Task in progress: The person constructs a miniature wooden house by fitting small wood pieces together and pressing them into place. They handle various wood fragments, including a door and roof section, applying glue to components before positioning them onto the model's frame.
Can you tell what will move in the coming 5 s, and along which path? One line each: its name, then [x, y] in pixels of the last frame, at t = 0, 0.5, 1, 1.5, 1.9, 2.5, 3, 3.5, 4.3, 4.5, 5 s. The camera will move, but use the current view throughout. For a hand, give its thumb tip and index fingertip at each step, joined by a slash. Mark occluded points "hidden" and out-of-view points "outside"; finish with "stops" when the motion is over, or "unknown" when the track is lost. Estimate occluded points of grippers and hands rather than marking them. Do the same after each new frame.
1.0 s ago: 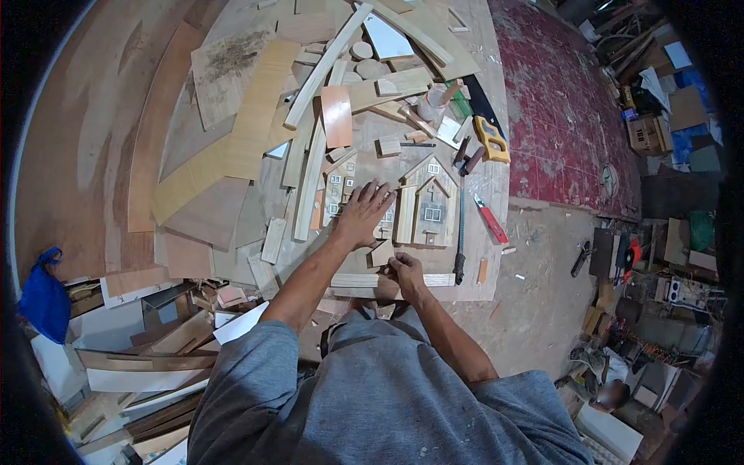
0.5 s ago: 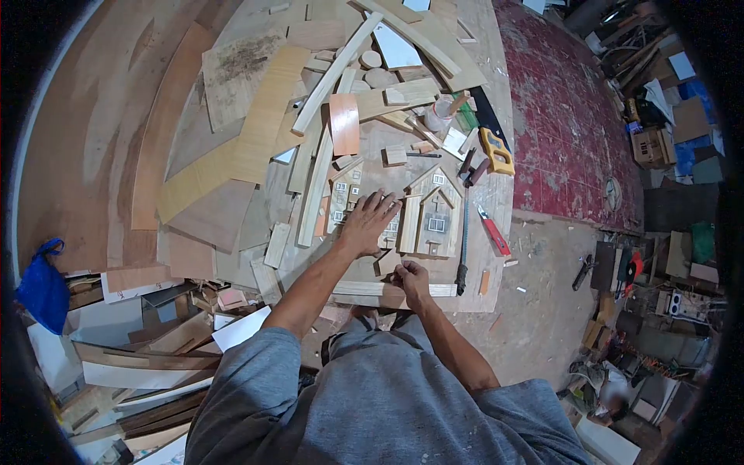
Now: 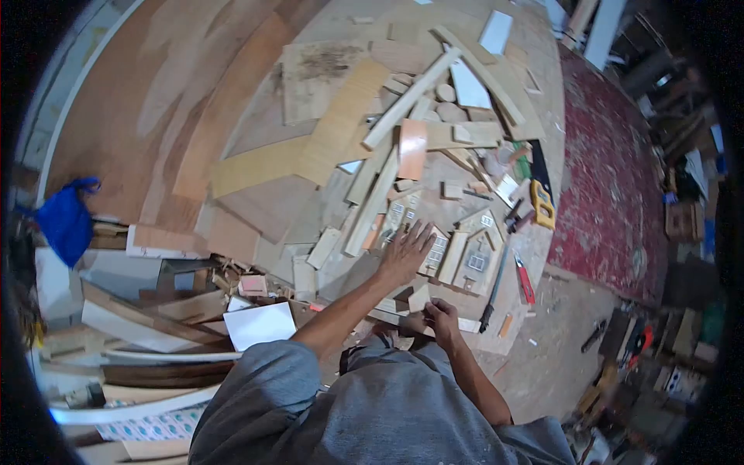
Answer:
small pale plywood piece: [418, 298] [435, 174] stops
long yellow plywood strip: [342, 120] [342, 120] [329, 123] [283, 181] [294, 195] stops
salmon-colored veneer sheet: [412, 149] [412, 149] [412, 149] [412, 149] [419, 142] [405, 325] [389, 382] [414, 380] [329, 193] stops
small salmon-colored veneer fragment: hidden hidden hidden hidden hidden hidden hidden hidden [437, 312] [442, 303] [431, 287]
left hand: [416, 267]/[431, 234] [292, 216]/[279, 209] [327, 184]/[302, 157] [327, 228]/[290, 208] [421, 145]/[406, 136] [399, 327]/[394, 323] [415, 358]/[403, 358] [419, 375]/[424, 371] [408, 295]/[412, 282] [422, 281]/[442, 267] [429, 269]/[448, 261]
right hand: [428, 302]/[425, 305] [438, 225]/[437, 221] [461, 306]/[461, 300] [411, 270]/[415, 257] [464, 348]/[464, 342] [422, 335]/[424, 330] [411, 376]/[417, 371] [427, 378]/[433, 373] [437, 309]/[434, 308] [445, 304]/[441, 302] [435, 290]/[435, 287]

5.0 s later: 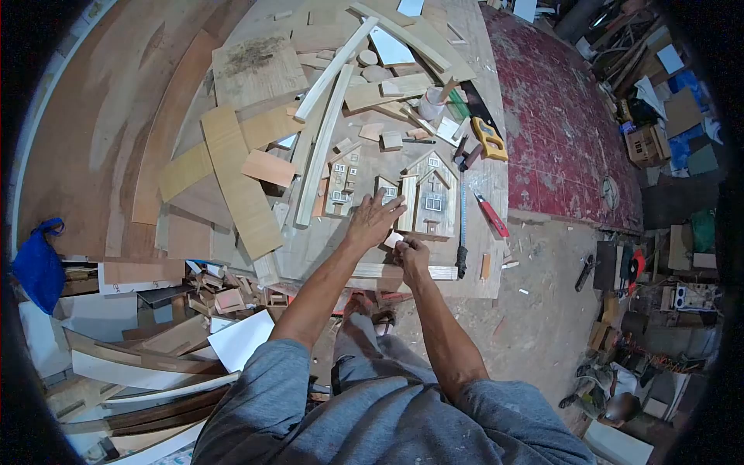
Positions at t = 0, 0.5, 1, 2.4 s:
left hand: [384, 219]/[402, 207] [381, 221]/[402, 205] [379, 222]/[403, 206] [371, 219]/[371, 182]
right hand: [398, 241]/[397, 239] [397, 240]/[400, 242] [400, 238]/[401, 239] [406, 252]/[408, 255]

